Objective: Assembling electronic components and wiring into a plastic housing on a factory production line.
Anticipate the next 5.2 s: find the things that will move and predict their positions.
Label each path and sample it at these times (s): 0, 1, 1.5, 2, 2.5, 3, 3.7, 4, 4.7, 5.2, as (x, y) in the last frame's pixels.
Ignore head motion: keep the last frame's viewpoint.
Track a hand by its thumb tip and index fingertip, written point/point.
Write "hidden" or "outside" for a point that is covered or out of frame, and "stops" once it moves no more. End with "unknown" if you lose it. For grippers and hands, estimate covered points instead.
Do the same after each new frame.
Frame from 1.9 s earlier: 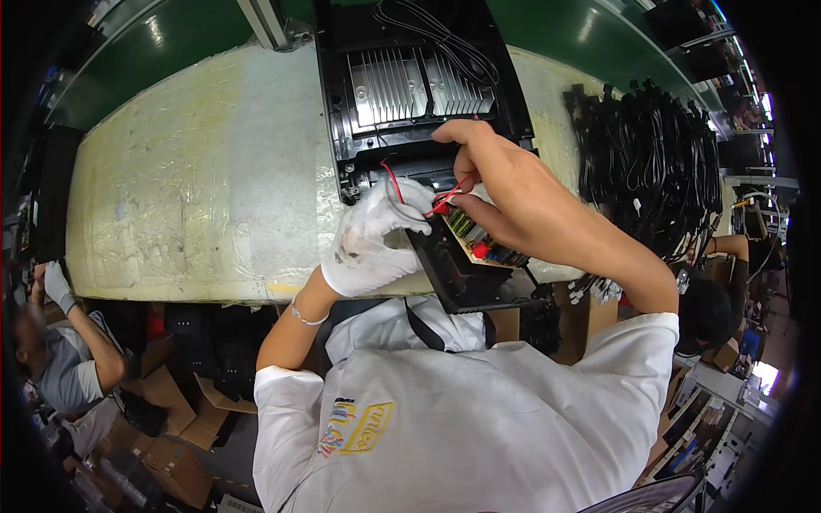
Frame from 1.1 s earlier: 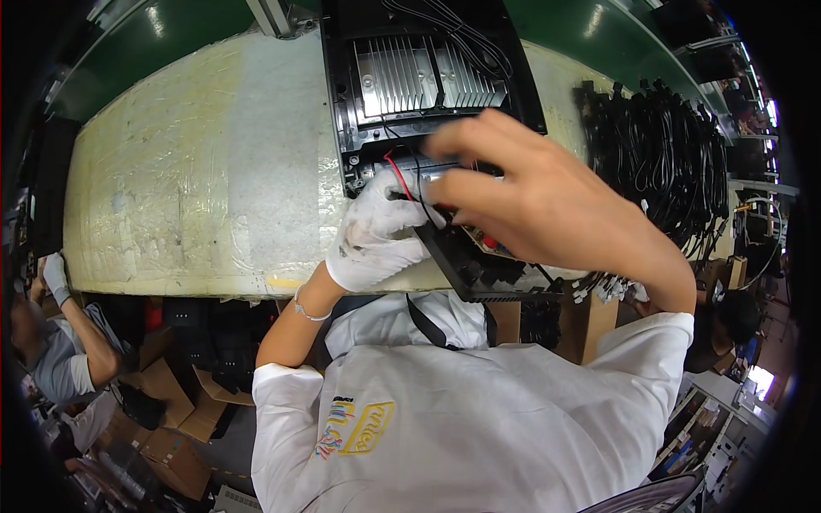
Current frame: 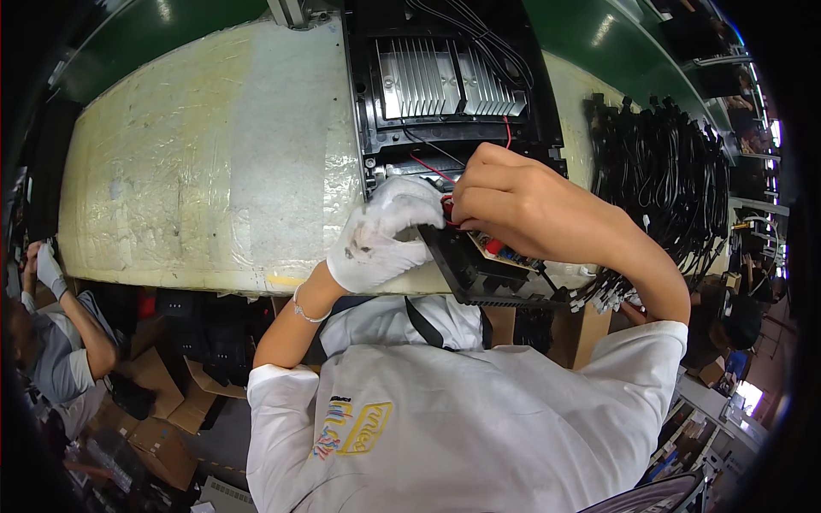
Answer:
black plastic housing with metal heat sinks: (450, 90) (450, 90) (450, 90) (450, 90) outside outside stops
black ribbed cover with circuit board: (490, 259) (489, 251) (483, 227) (446, 52) outside outside stops
black plastic housing with metal heat sinks: hidden hidden hidden (29, 180) (29, 180) (29, 180) (29, 180) (73, 177) (189, 240) (406, 177)
black ribbed cover with circuit board: hidden hidden hidden hidden hidden hidden (22, 239) (46, 202) (158, 163) (509, 132)
left hand: (432, 244)/(439, 220) (437, 241)/(442, 209) (415, 242)/(421, 220) (406, 143)/(347, 37) outside (440, 12)/outside (168, 168)/(109, 152) (84, 227)/(71, 241) (126, 203)/(126, 180) (424, 114)/(373, 62)
right hand: (482, 227)/(471, 217) (475, 204)/(478, 189) (573, 278)/(619, 255) (535, 48)/(540, 11) (507, 44)/(511, 18) (525, 13)/(559, 3) (422, 109)/(426, 91) (411, 112)/(415, 90) (288, 229)/(245, 180) (480, 253)/(486, 217)

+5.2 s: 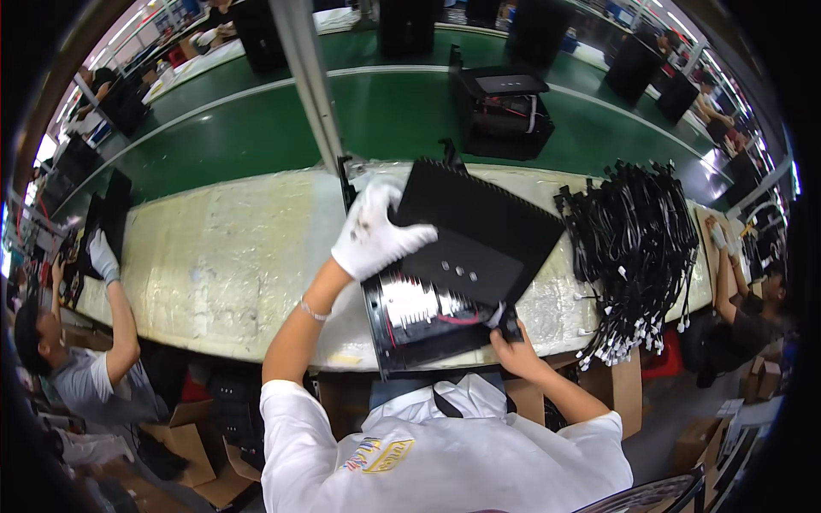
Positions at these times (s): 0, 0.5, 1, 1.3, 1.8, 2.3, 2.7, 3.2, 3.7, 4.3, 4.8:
black plastic housing with metal heat sinks: (427, 285) (450, 232) stops
black ribbed cover with circuit board: (472, 235) (470, 192) (443, 349) (438, 355) (447, 355) stops
bundled black power cord with white connector: hidden hidden hidden hidden hidden hidden (671, 227) (611, 220) (509, 190) (489, 222) (456, 171)
left hand: (428, 235)/(395, 205) (429, 184)/(408, 171) (387, 386)/(399, 375) (402, 410)/(394, 363) (434, 390)/(428, 352) (461, 379)/(459, 345) (516, 309)/(528, 293) (614, 206)/(615, 239) (451, 109)/(489, 130) (471, 182)/(485, 199) (437, 155)/(443, 139)
right hand: (492, 337)/(494, 309) (520, 228)/(520, 189) (505, 346)/(490, 330) (583, 281)/(584, 274) (595, 248)/(605, 250) (620, 221)/(630, 217) (661, 222)/(671, 232) (618, 262)/(637, 224) (520, 320)/(486, 319) (479, 325)/(482, 322) (502, 304)/(502, 301)

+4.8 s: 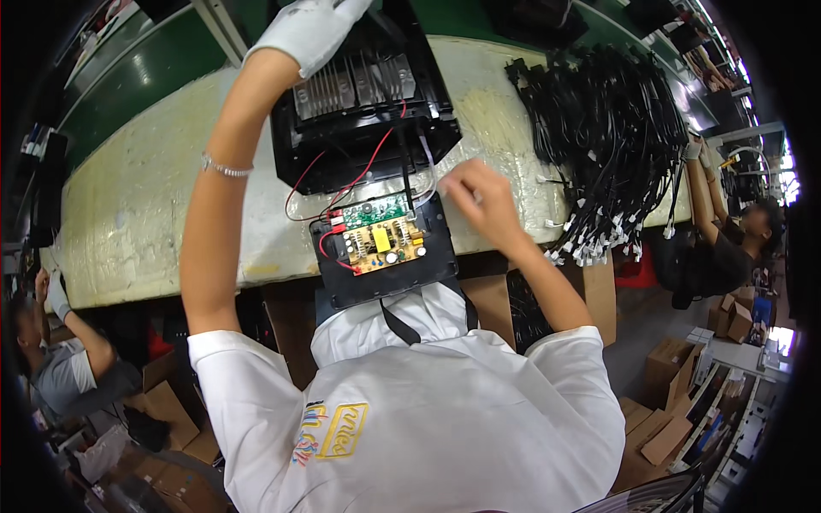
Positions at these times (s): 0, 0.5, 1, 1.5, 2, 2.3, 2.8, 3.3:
thin white cable tie: hidden (458, 135) (430, 188) (434, 185) (440, 182) (433, 181) (437, 180) (452, 178)
left hand: (345, 10)/outside (388, 194)/(386, 191) (417, 188)/(416, 172) (395, 182)/(392, 177) (426, 187)/(439, 175) (403, 198)/(431, 169) (410, 203)/(438, 172) (423, 189)/(436, 178)
right hand: (446, 185)/(447, 181) (465, 131)/(468, 122) (442, 176)/(442, 174) (427, 207)/(423, 195) (442, 188)/(444, 177) (444, 185)/(446, 178) (443, 186)/(445, 179) (467, 182)/(468, 178)

